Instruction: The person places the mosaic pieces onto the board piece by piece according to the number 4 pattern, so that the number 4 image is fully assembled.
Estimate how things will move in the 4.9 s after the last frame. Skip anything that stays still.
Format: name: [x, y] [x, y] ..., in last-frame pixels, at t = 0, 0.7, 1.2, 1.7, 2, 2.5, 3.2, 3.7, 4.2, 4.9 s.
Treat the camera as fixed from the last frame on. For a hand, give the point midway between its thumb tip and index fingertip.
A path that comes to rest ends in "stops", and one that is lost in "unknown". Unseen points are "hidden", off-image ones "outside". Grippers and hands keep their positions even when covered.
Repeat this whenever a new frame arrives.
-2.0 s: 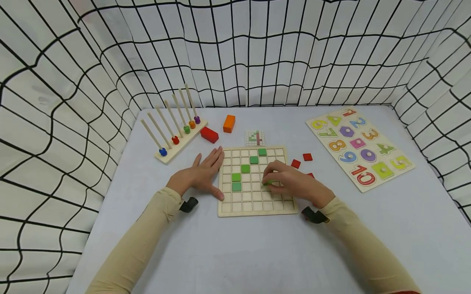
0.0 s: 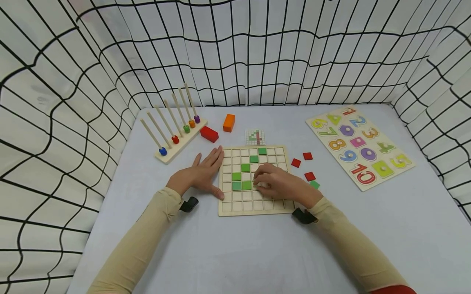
green mosaic tile: [314, 185] [314, 185] [314, 185] [315, 185] [314, 185] [304, 185] [284, 182] [270, 182] [260, 185] [256, 185]
right hand: [247, 188] [268, 190] [292, 185] [302, 191] [301, 191] [293, 190] [275, 186] [260, 186] [248, 190] [253, 187]

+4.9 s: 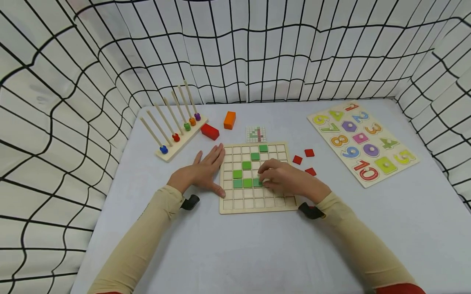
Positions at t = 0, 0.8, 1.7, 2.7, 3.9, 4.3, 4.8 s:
red mosaic tile: [297, 160] hidden [296, 158] [276, 156] [264, 156] stops
right hand: [254, 185] [276, 172] [288, 163] [268, 161] [259, 160] [271, 159] [285, 158]

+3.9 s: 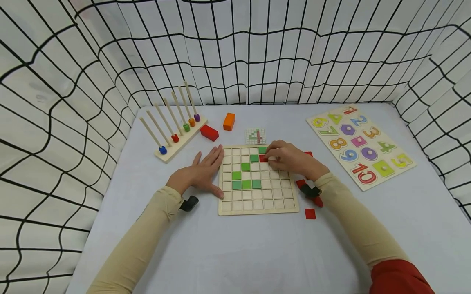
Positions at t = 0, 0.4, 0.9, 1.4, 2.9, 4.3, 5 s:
red mosaic tile: [309, 154] [309, 154] [309, 155] [309, 156] [277, 163] [264, 167] [264, 166]
right hand: [258, 162] [271, 161] [284, 160] [298, 161] [266, 166] [254, 172] [269, 171]

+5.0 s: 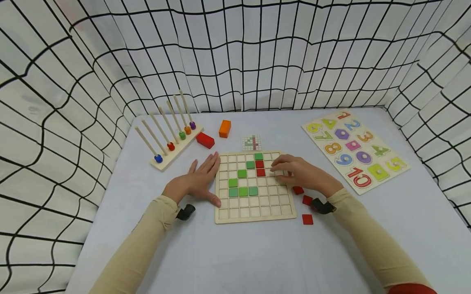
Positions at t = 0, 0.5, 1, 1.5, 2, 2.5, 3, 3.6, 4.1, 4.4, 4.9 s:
red mosaic tile: hidden hidden [305, 179] [305, 179] [304, 178] [299, 177] [288, 178] [270, 181] [263, 183] stops
right hand: [265, 177] [280, 178] [294, 183] [295, 183] [294, 182] [290, 181] [279, 181] [261, 184] [254, 185] stops

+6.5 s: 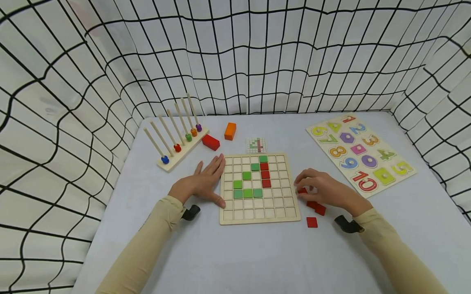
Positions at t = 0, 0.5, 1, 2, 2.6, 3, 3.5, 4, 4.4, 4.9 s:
red mosaic tile: [302, 191] [302, 194] [300, 191] [271, 192] stops
right hand: [288, 195] [293, 198] [289, 196] [260, 195] [258, 196] [259, 197] [266, 195] [282, 199] [295, 205] [301, 208]

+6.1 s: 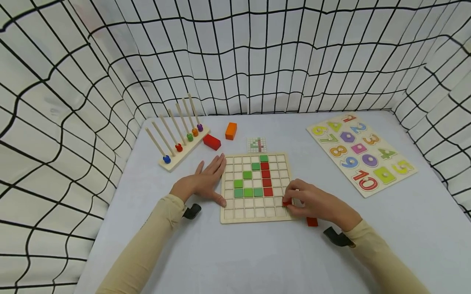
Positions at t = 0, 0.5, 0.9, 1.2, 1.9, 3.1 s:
red mosaic tile: [287, 203] [271, 202] stops
right hand: [278, 206] [263, 205] [261, 205] [261, 205] [269, 208] [298, 224]

